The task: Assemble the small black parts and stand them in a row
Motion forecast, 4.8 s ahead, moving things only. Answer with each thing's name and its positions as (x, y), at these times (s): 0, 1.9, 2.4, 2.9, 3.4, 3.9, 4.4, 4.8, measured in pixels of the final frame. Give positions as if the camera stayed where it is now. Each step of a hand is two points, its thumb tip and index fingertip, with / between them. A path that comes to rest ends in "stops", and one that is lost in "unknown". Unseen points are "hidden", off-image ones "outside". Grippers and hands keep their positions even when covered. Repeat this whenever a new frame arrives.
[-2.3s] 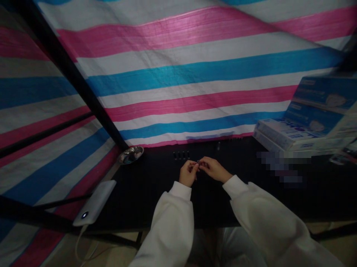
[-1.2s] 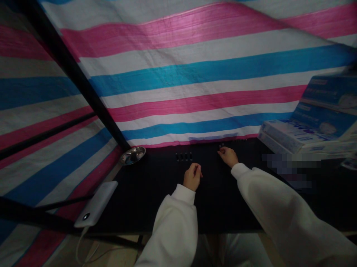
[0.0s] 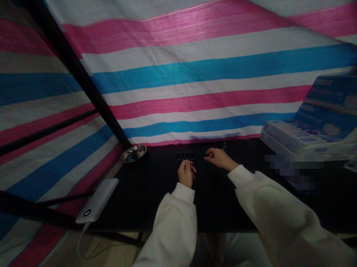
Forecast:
small black part: (192, 154) (203, 162) (201, 162) (200, 162) (199, 162) (203, 160) (203, 167) (220, 153)
right hand: (206, 158)/(206, 154) (208, 159)/(210, 167) (207, 161)/(209, 168) (205, 163)/(206, 167) (206, 164)/(204, 160) (206, 164)/(204, 163) (205, 172)/(207, 173) (221, 155)/(222, 156)

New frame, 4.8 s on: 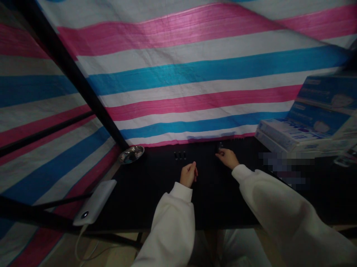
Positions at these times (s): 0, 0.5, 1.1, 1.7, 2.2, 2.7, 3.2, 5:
small black part: (185, 155) (185, 155) (185, 155) (185, 155) (184, 156) (185, 155) (199, 160) (197, 163)
left hand: (196, 162)/(197, 172) (197, 163)/(197, 173) (197, 163)/(197, 173) (183, 161)/(183, 168) (179, 163)/(179, 169) (179, 159)/(183, 162) (196, 163)/(193, 160) (192, 161)/(193, 169)
right hand: (217, 155)/(218, 155) (217, 155)/(218, 155) (221, 156)/(223, 156) (209, 163)/(211, 161) (185, 159)/(186, 153) (190, 157)/(187, 154) (207, 159)/(203, 153) (203, 161)/(203, 166)

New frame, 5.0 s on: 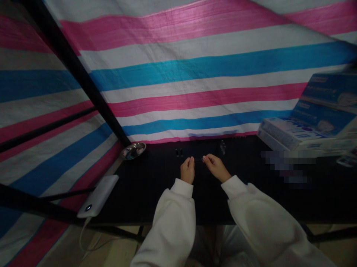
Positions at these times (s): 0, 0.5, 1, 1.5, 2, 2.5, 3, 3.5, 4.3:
small black part: (199, 159) (199, 159) (203, 152) (203, 161) (218, 151) hidden hidden hidden hidden
left hand: (193, 158)/(194, 166) (191, 156)/(190, 165) (191, 157)/(189, 166) (196, 160)/(199, 170) (198, 161)/(201, 172) (198, 161)/(201, 172) (194, 159)/(198, 169) (177, 157)/(185, 164) (175, 159)/(181, 163)
right hand: (204, 158)/(204, 163) (204, 160)/(202, 157) (205, 159)/(204, 157) (205, 166)/(207, 166) (218, 154)/(219, 154) (224, 156)/(225, 155) (224, 159)/(228, 158) (195, 160)/(195, 154) (184, 154)/(183, 151)

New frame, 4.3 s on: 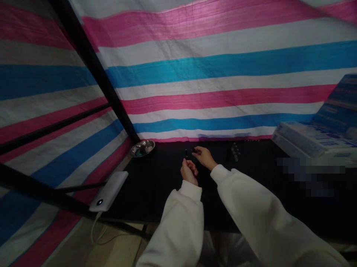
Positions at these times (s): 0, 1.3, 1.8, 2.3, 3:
small black part: (191, 153) (213, 159) (213, 162) (216, 165) (230, 159)
left hand: (185, 158)/(192, 163) (205, 158)/(204, 159) (203, 157)/(198, 159) (216, 166)/(211, 165) (214, 165)/(212, 168)
right hand: (193, 154)/(193, 151) (217, 157)/(213, 155) (216, 163)/(213, 162) (213, 170)/(213, 170) (228, 161)/(228, 161)

